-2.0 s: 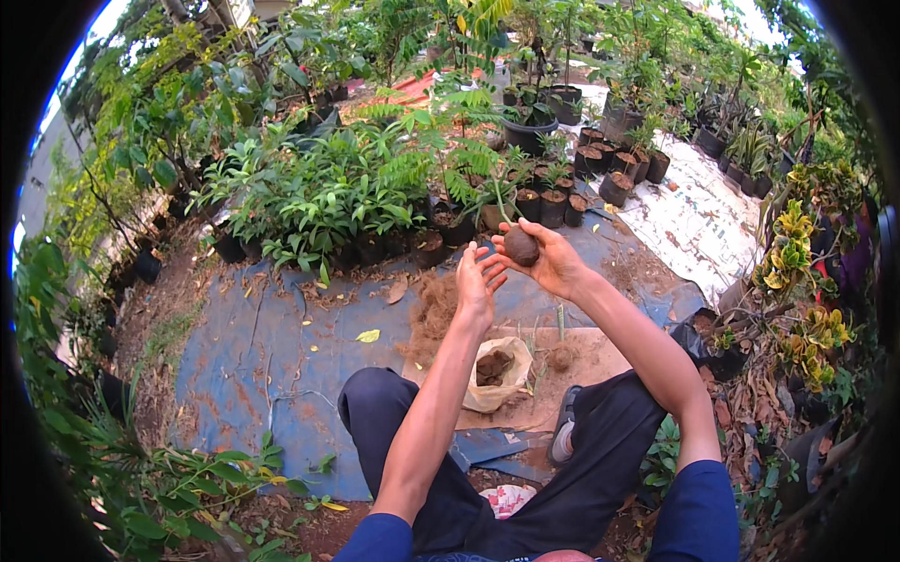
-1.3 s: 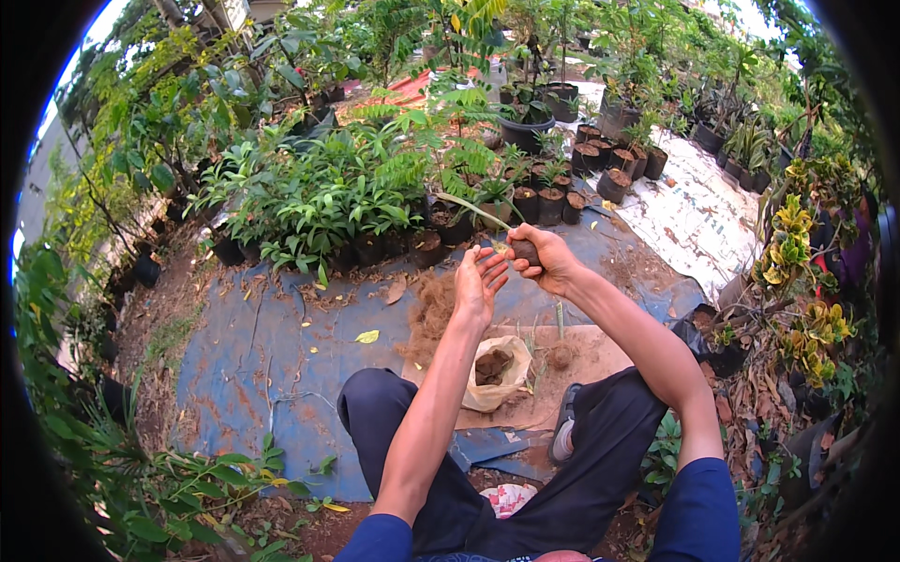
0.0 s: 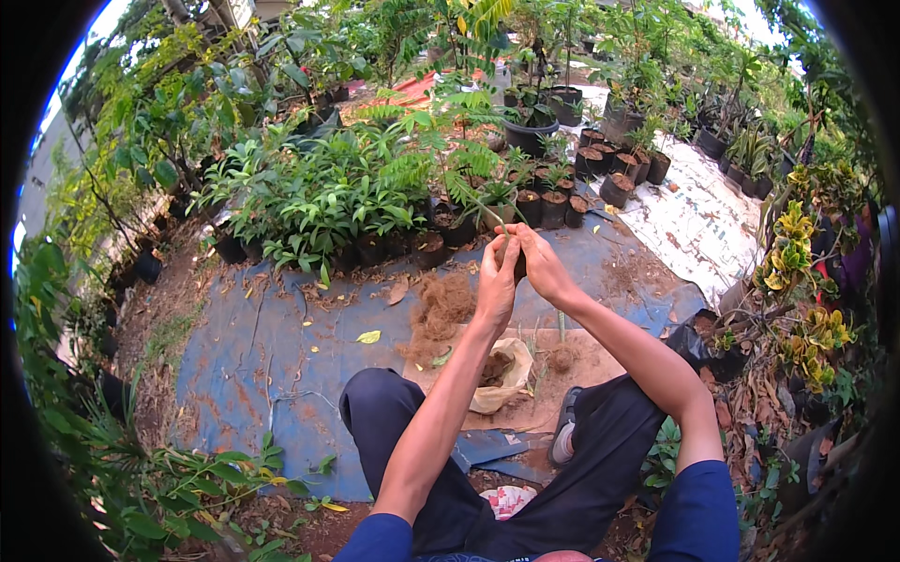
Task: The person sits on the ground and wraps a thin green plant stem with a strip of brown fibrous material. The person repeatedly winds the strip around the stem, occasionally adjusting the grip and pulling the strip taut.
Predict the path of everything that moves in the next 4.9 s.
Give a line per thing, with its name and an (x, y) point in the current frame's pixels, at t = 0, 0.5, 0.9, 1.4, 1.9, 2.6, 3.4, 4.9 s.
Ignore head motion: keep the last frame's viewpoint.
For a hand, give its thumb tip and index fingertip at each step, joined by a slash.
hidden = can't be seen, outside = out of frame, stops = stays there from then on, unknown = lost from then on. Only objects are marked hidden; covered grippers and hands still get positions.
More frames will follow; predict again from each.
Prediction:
soil ball with green stem: (515, 260) (496, 271) (495, 275) (496, 259) (492, 276) (489, 275) (499, 262) (494, 281)
left hand: (500, 237)/(512, 234) (484, 243)/(502, 249) (483, 246)/(495, 253) (482, 241)/(497, 239) (486, 247)/(490, 255) (474, 252)/(489, 247) (482, 240)/(499, 242) (483, 254)/(495, 255)
right hand: (520, 226)/(501, 228) (531, 217)/(509, 236) (528, 221)/(505, 240) (528, 220)/(509, 234) (531, 221)/(515, 232) stops

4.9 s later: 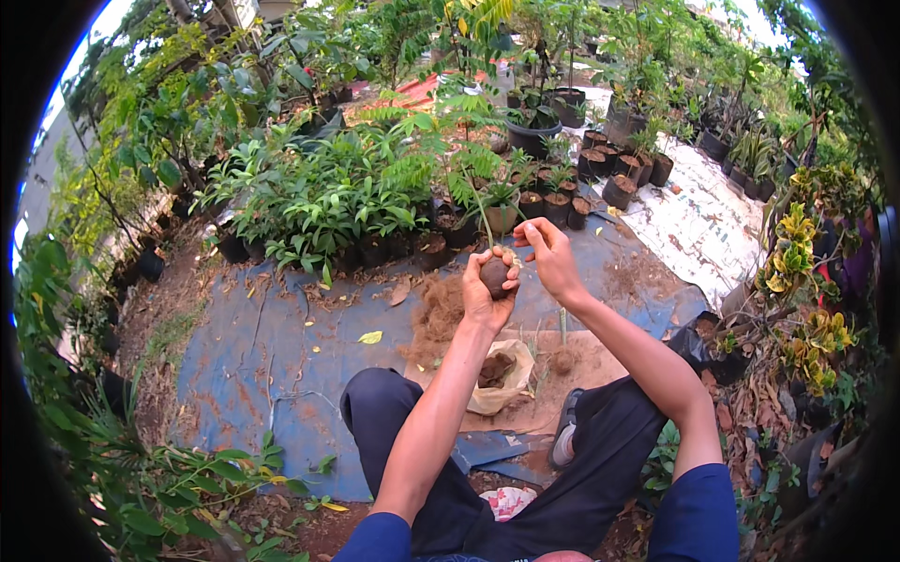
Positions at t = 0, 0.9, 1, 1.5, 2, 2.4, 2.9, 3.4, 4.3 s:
soil ball with green stem: (495, 275) (493, 270) (491, 268) (494, 266) (492, 273) (484, 259) (489, 264) (497, 255) (532, 243)
left hand: (484, 248)/(496, 250) (490, 243)/(496, 239) (483, 239)/(491, 245) (481, 234)/(498, 228) (486, 246)/(489, 240) (466, 235)/(483, 227) (479, 235)/(493, 243) (458, 236)/(498, 230) (457, 235)/(497, 233)
right hand: (528, 225)/(519, 234) (526, 219)/(515, 229) (525, 220)/(514, 229) (528, 216)/(520, 222) (528, 218)/(519, 224) (528, 217)/(521, 219) (527, 218)/(520, 221) (496, 245)/(496, 244) (535, 214)/(517, 225)

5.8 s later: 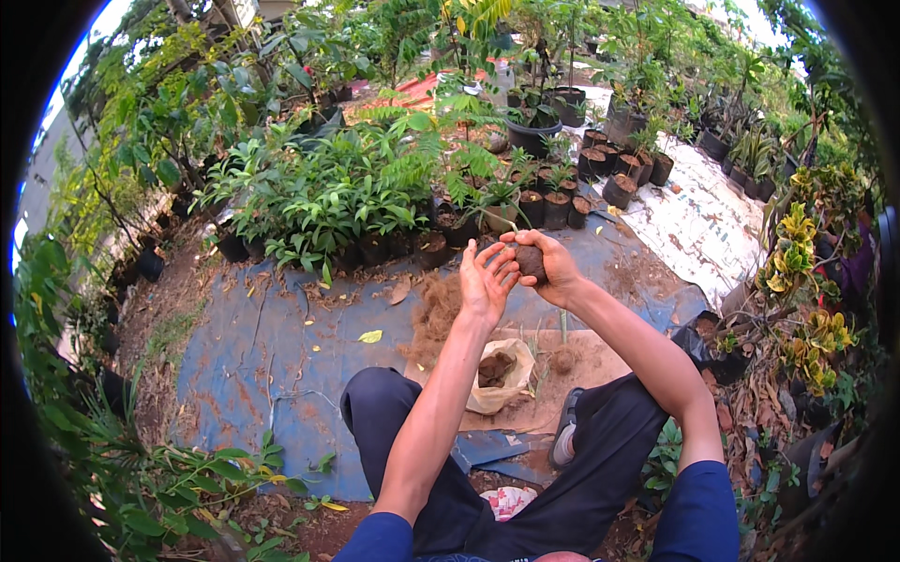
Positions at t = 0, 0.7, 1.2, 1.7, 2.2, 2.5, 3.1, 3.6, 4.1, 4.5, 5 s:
soil ball with green stem: (529, 261) (519, 274) (500, 278) (499, 282) (498, 274) (499, 277) (508, 265) (496, 274) (492, 272) (510, 259) (533, 232)
left hand: (469, 240)/(500, 245) (510, 243)/(524, 248) (491, 249)/(504, 260) (488, 249)/(505, 258) (487, 250)/(501, 253) (492, 251)/(504, 251) (489, 242)/(510, 244) (483, 243)/(497, 236) (470, 243)/(491, 250) (467, 247)/(498, 243) (473, 248)/(484, 246)
right hand: (520, 233)/(505, 234) (527, 222)/(518, 224) (529, 222)/(519, 237) (526, 225)/(516, 242) (532, 221)/(520, 234) (532, 220)/(519, 234) (532, 221)/(519, 235) (532, 220)/(518, 233) (519, 228)/(512, 239) (502, 255)/(504, 245) (531, 219)/(533, 223)

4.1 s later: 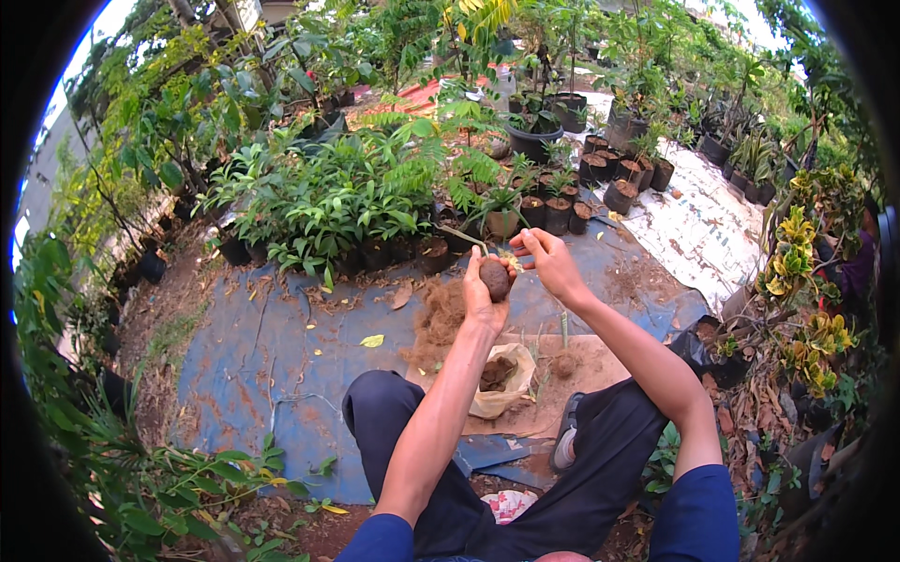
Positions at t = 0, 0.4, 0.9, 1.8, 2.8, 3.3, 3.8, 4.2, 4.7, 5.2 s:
soil ball with green stem: (494, 277) (512, 264) (534, 237) (540, 256) (527, 259) (498, 279) (495, 275) (490, 272) (494, 268) (497, 277)
left hand: (471, 247)/(492, 255) (469, 252)/(499, 248) (474, 253)/(486, 251) (478, 249)/(493, 250) (506, 248)/(526, 271) (492, 243)/(505, 255) (492, 245)/(493, 246) (481, 240)/(495, 244) (479, 241)/(498, 250) (493, 249)/(500, 245)
right hand: (521, 233)/(513, 244) (504, 260)/(506, 250) (533, 224)/(534, 229) (539, 233)/(524, 231) (527, 235)/(513, 227) (533, 229)/(515, 231) (541, 222)/(521, 236) (539, 222)/(518, 236) (532, 226)/(516, 237) (539, 222)/(523, 234)

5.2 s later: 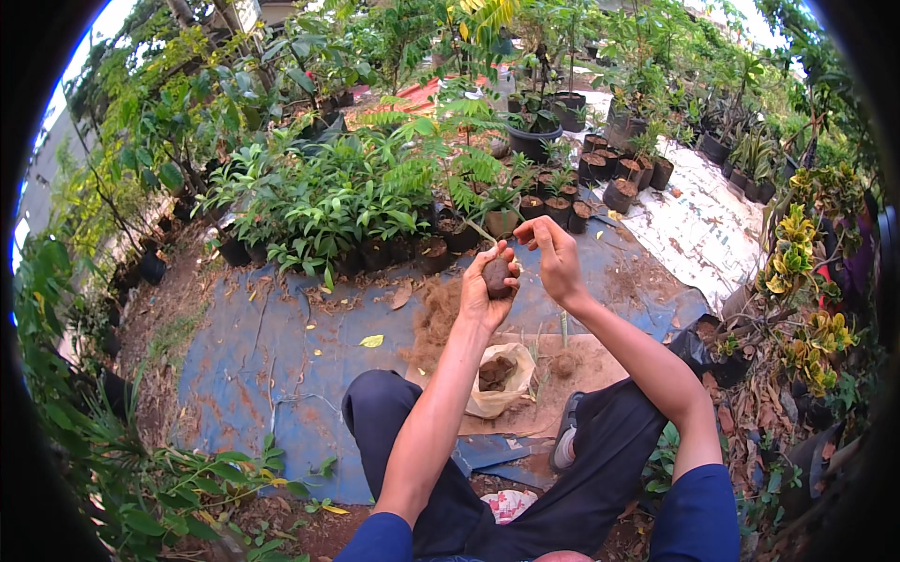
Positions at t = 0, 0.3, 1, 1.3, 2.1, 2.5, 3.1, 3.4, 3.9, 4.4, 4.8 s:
soil ball with green stem: (496, 277) (493, 281) (472, 286) (462, 286) (458, 286) (467, 289) (466, 289) (467, 291) stops
left hand: (491, 249)/(499, 245) (490, 251)/(498, 251) (458, 245)/(470, 259) (444, 257)/(470, 258) (440, 256)/(468, 259) (450, 257)/(474, 262) (451, 258)/(473, 263) (452, 259)/(474, 264) (452, 259)/(474, 266) (457, 262)/(478, 267) (459, 260)/(481, 268)
right hand: (538, 221)/(522, 234) (537, 223)/(519, 237) (503, 285)/(504, 283) (520, 365)/(522, 359) (500, 399)/(491, 384) (485, 405)/(491, 393) (487, 378)/(491, 368) (493, 392)/(493, 368) (500, 387)/(496, 376) (496, 388)/(494, 369) (494, 382)/(495, 365)

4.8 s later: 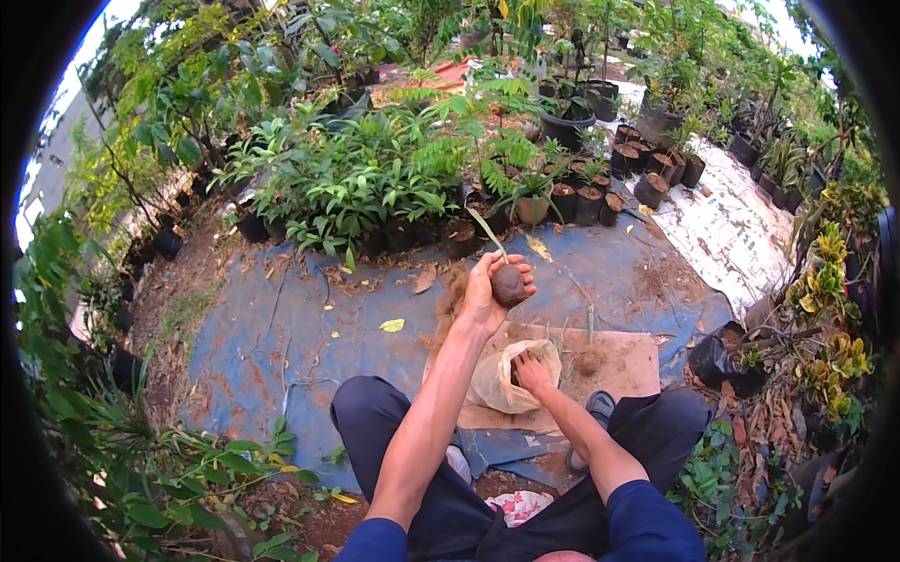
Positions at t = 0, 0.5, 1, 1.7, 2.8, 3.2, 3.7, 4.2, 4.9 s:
soil ball with green stem: (508, 284) (516, 292) (522, 290) (522, 290) (510, 272) (511, 275) (515, 270) (538, 267) (535, 278)
clump of moist brown soil: (520, 371) (519, 373) (516, 374) (528, 366) (519, 259) (520, 269) (530, 264) (561, 263) (551, 282)
left hand: (495, 249)/(517, 258) (509, 259)/(529, 266) (513, 256)/(534, 265) (520, 258)/(537, 265) (494, 231)/(517, 234) (487, 227)/(519, 240) (488, 233)/(520, 240) (526, 233)/(546, 238) (535, 247)/(540, 247)
right hand: (516, 375)/(518, 357) (517, 372)/(518, 359) (520, 368)/(520, 366) (529, 360)/(531, 362) (523, 226)/(531, 232) (509, 238)/(528, 244) (543, 229)/(522, 250) (572, 228)/(547, 241) (579, 223)/(551, 237)

